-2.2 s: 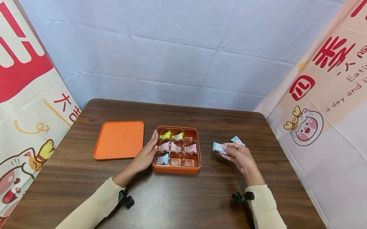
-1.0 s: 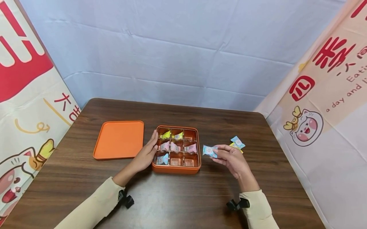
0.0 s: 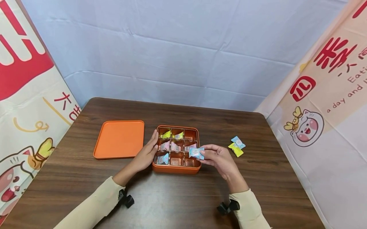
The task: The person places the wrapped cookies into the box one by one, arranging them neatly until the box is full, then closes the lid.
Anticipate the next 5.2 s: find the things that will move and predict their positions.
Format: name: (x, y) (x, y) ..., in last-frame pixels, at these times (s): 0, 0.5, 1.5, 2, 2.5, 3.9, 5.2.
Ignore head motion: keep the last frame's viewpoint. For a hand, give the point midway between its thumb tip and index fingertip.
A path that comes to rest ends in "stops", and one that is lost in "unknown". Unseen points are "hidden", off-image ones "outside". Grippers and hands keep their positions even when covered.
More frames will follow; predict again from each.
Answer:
blue wrapped cookie: (197, 153) (190, 155) (181, 156) (180, 156) (179, 157) (176, 160) (176, 160)
right hand: (205, 150) (198, 152) (188, 153) (187, 153) (186, 154) (186, 155) (207, 148)

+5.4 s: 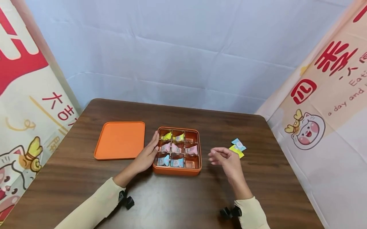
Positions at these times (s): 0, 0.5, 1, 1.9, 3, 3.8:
right hand: (216, 150) (229, 151) (243, 154) (250, 155) (247, 155) (243, 153)

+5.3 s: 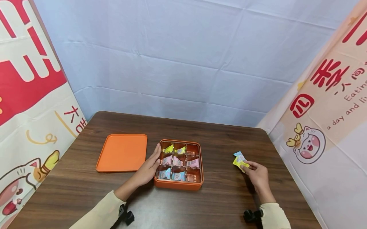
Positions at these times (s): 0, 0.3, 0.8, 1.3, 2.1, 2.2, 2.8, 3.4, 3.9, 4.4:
yellow wrapped cookie: (241, 164) (241, 164) (236, 162) (231, 161) (223, 156) (222, 156) (215, 153) (210, 152) (206, 150) (202, 149)
right hand: (247, 164) (247, 163) (245, 162) (240, 161) (233, 156) (231, 155) (225, 153) (219, 151) (214, 149) (211, 147)

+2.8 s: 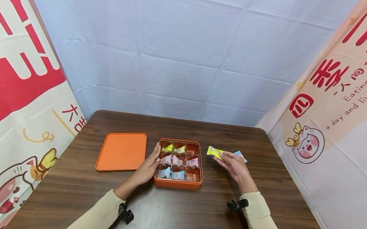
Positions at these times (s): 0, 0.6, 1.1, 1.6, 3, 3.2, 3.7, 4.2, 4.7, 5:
yellow wrapped cookie: (215, 153) (210, 151) (205, 149) (202, 148) (193, 150) stops
right hand: (224, 152) (218, 151) (214, 149) (210, 147) (204, 145) (204, 145) (204, 145) (214, 143) (228, 144) (235, 143)

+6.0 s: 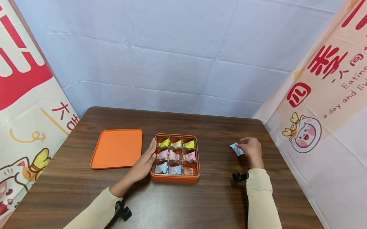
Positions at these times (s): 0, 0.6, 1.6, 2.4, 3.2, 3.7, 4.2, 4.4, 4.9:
blue wrapped cookie: (237, 149) (237, 149) (235, 149) (234, 148) (236, 145) (236, 145) (232, 145) (231, 146) (229, 147)
right hand: (242, 143) (243, 147) (240, 150) (239, 149) (240, 144) (241, 145) (238, 145) stops

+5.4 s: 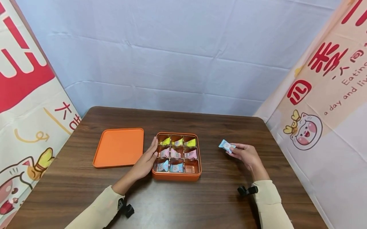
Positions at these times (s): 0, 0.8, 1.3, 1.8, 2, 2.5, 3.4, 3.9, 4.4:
blue wrapped cookie: (227, 147) (221, 148) (214, 151) (208, 154) (206, 155) (200, 160) (196, 163) stops
right hand: (234, 146) (229, 148) (222, 151) (217, 153) (214, 154) (208, 158) (203, 160) stops

